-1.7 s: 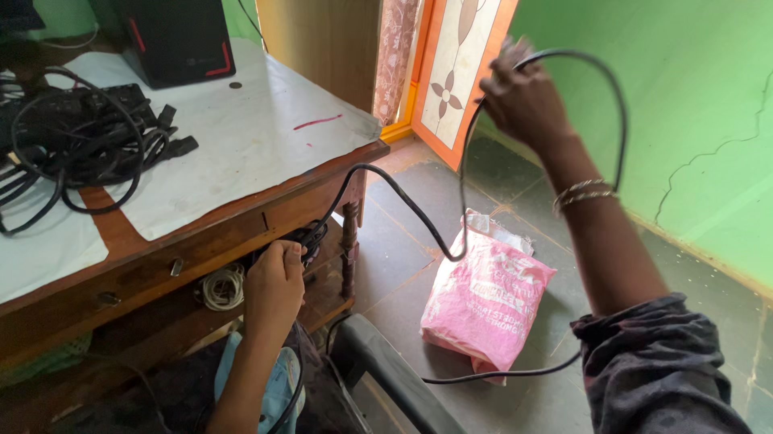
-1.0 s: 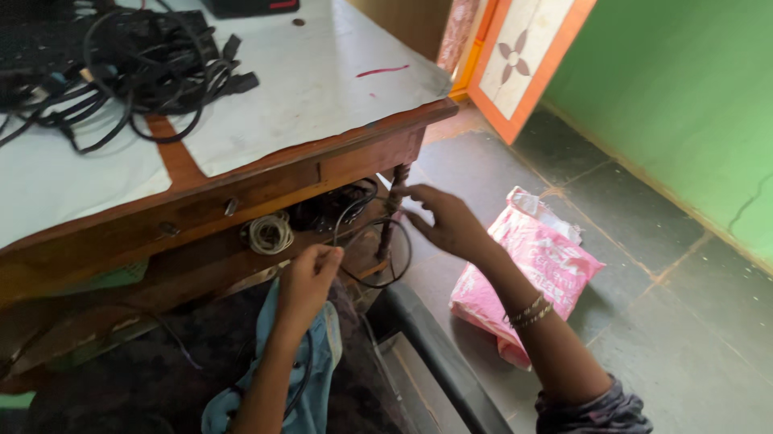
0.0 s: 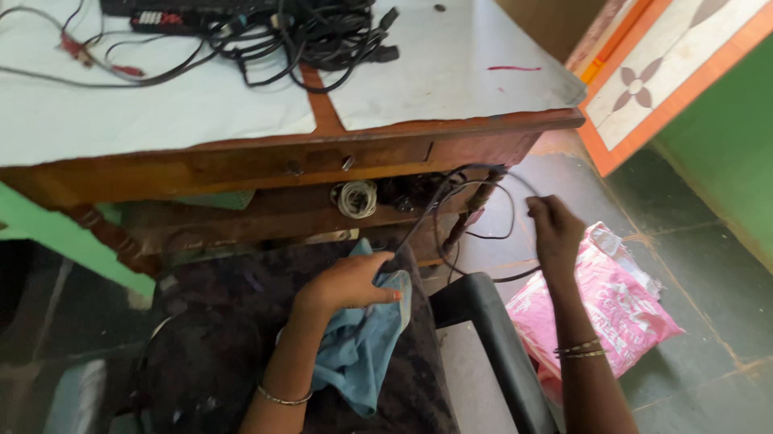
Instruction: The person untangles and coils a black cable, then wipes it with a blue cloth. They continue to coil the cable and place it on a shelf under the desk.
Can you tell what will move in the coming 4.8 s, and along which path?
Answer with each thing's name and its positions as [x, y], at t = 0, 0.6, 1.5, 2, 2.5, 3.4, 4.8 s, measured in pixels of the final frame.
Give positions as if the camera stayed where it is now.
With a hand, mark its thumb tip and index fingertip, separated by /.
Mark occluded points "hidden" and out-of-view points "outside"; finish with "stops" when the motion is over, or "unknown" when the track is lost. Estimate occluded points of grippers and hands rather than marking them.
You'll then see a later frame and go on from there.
long black cable: [465, 205] [417, 228] [393, 225] [443, 141] [383, 227] [476, 191] [423, 216]
left hand: [397, 300]/[390, 249] [343, 311]/[343, 299] [348, 247]/[320, 248] [319, 206]/[320, 217] [376, 233]/[371, 236] [384, 264]/[360, 278] [390, 248]/[356, 239]
right hand: [533, 200]/[532, 202] [448, 238]/[449, 213] [465, 216]/[460, 215] [575, 185]/[561, 192] [403, 254]/[400, 218] [571, 176]/[560, 184] [479, 212]/[463, 220]

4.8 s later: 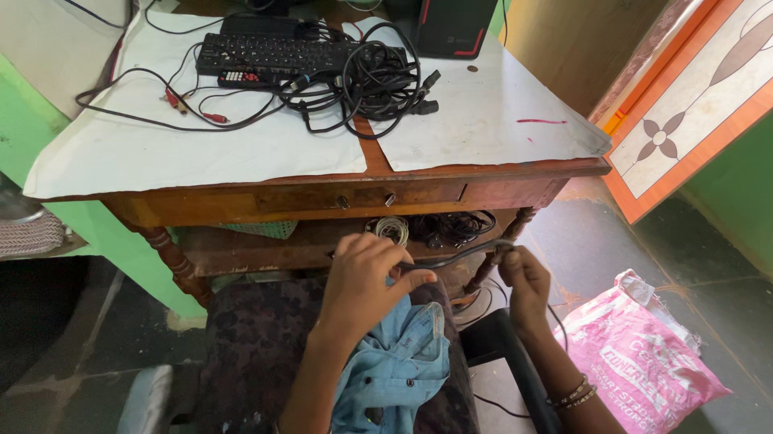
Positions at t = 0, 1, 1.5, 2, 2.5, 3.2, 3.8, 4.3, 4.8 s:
long black cable: [461, 254] [438, 270] [470, 225] [485, 271] [446, 278] [464, 257] [404, 246] [405, 278] [430, 287]
left hand: [435, 279]/[403, 270] [432, 276]/[416, 270] [438, 296]/[426, 311] [439, 328]/[438, 319] [432, 265]/[436, 275] [439, 291]/[442, 297] [316, 227]/[346, 199] [357, 232]/[365, 207] [424, 262]/[424, 263]
right hand: [512, 255]/[496, 261] [455, 284]/[450, 257] [569, 237]/[554, 241] [585, 236]/[574, 240] [454, 278]/[452, 245] [536, 239]/[518, 246] [453, 274]/[449, 254] [426, 307]/[422, 284] [444, 302]/[440, 280]

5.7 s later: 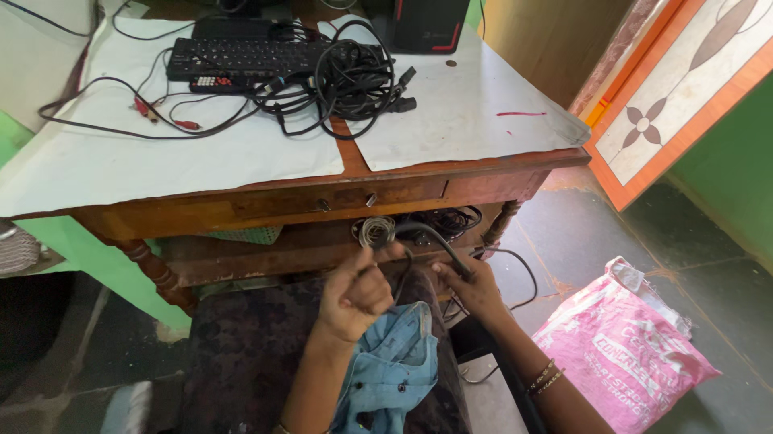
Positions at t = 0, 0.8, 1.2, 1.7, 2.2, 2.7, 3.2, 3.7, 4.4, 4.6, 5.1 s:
long black cable: [411, 247] [319, 229] [326, 238] [331, 240] [373, 251] [419, 278] [389, 258] [254, 241] [269, 248] [291, 253] [336, 245]
left hand: [361, 247]/[398, 250] [249, 234]/[260, 209] [263, 231]/[267, 233] [322, 232]/[340, 237] [401, 261]/[397, 270] [426, 278]/[424, 308] [344, 238]/[346, 261] [182, 241]/[187, 256] [205, 244]/[222, 247] [251, 234]/[274, 238] [357, 247]/[363, 254]
right hand: [436, 270]/[434, 265] [422, 289]/[415, 264] [395, 334]/[381, 307] [381, 365]/[369, 340] [402, 344]/[404, 330] [441, 286]/[446, 275] [444, 267]/[436, 256] [398, 306]/[398, 299] [397, 349]/[370, 328] [389, 357]/[368, 341] [389, 364]/[380, 347]

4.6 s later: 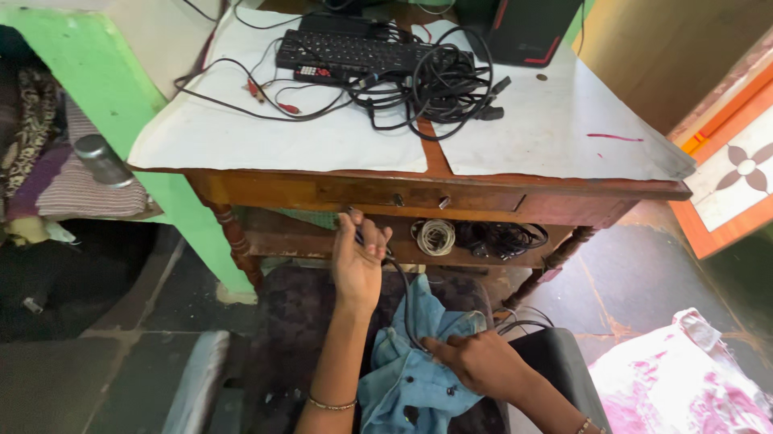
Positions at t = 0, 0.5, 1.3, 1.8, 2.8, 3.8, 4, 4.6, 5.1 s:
long black cable: [368, 241] [411, 240] [476, 290] [429, 254] [356, 244] [420, 247] [445, 266] [490, 305] [425, 250]
left hand: [339, 217]/[359, 224] [433, 246]/[435, 253] [494, 290]/[482, 327] [384, 224]/[401, 253] [303, 233]/[331, 230] [444, 254]/[437, 271] [462, 269]/[453, 288] [504, 314]/[483, 341] [369, 227]/[395, 253]
right hand: [445, 359]/[425, 339] [448, 365]/[441, 347] [523, 284]/[521, 278] [492, 285]/[492, 284] [463, 340]/[436, 312] [483, 330]/[478, 310] [506, 317]/[498, 296] [524, 293]/[516, 271] [499, 287]/[500, 276]

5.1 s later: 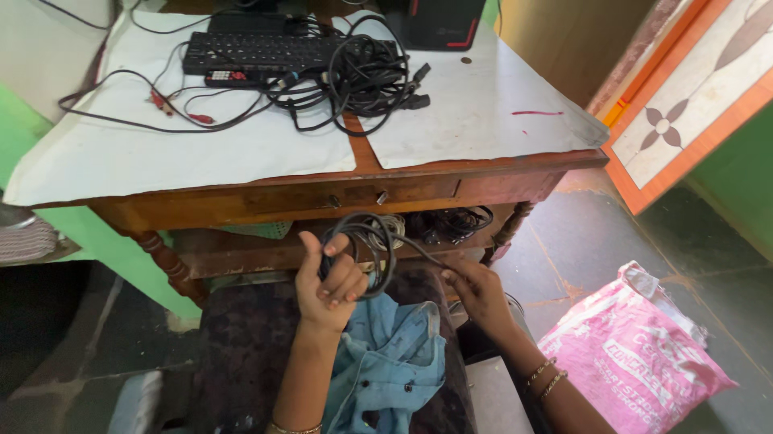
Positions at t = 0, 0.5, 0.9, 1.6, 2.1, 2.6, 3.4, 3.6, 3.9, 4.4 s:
long black cable: [365, 250] [279, 244] [268, 244] [315, 243] [384, 262] [437, 303] [318, 244] [299, 244] [298, 248] [328, 245]
left hand: [301, 235]/[329, 258] [210, 257]/[235, 256] [197, 262]/[231, 254] [313, 236]/[337, 237] [405, 267]/[408, 281] [458, 328]/[444, 336] [252, 235]/[286, 242] [231, 240]/[266, 238] [239, 243]/[280, 230] [345, 250]/[358, 241]
right hand: [445, 275]/[445, 264] [427, 299]/[415, 277] [438, 308]/[413, 281] [435, 318]/[416, 308] [450, 293]/[444, 283] [461, 279]/[458, 267] [435, 280]/[434, 262] [414, 308]/[407, 280] [404, 324]/[398, 291] [403, 327]/[399, 305]

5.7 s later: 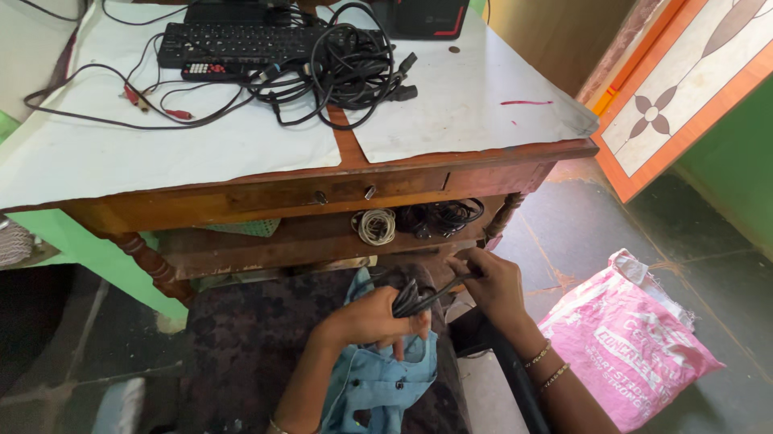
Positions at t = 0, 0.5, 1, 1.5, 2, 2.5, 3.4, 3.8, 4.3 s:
long black cable: [411, 300] [328, 239] [273, 252] [277, 254] [296, 254] [331, 241] [413, 292] [410, 288] [307, 239]
left hand: [430, 321]/[415, 333] [261, 238]/[293, 254] [202, 256]/[221, 231] [207, 256]/[232, 216] [245, 250]/[272, 209] [367, 253]/[358, 211] [431, 326]/[425, 326] [405, 321]/[420, 325] [268, 244]/[263, 234]
right hand: [451, 263]/[460, 260] [429, 274]/[433, 271] [392, 313]/[397, 305] [388, 329]/[393, 312] [392, 339]/[400, 327] [408, 339]/[420, 328] [448, 271]/[462, 264] [448, 265]/[452, 256] [413, 288]/[411, 287]

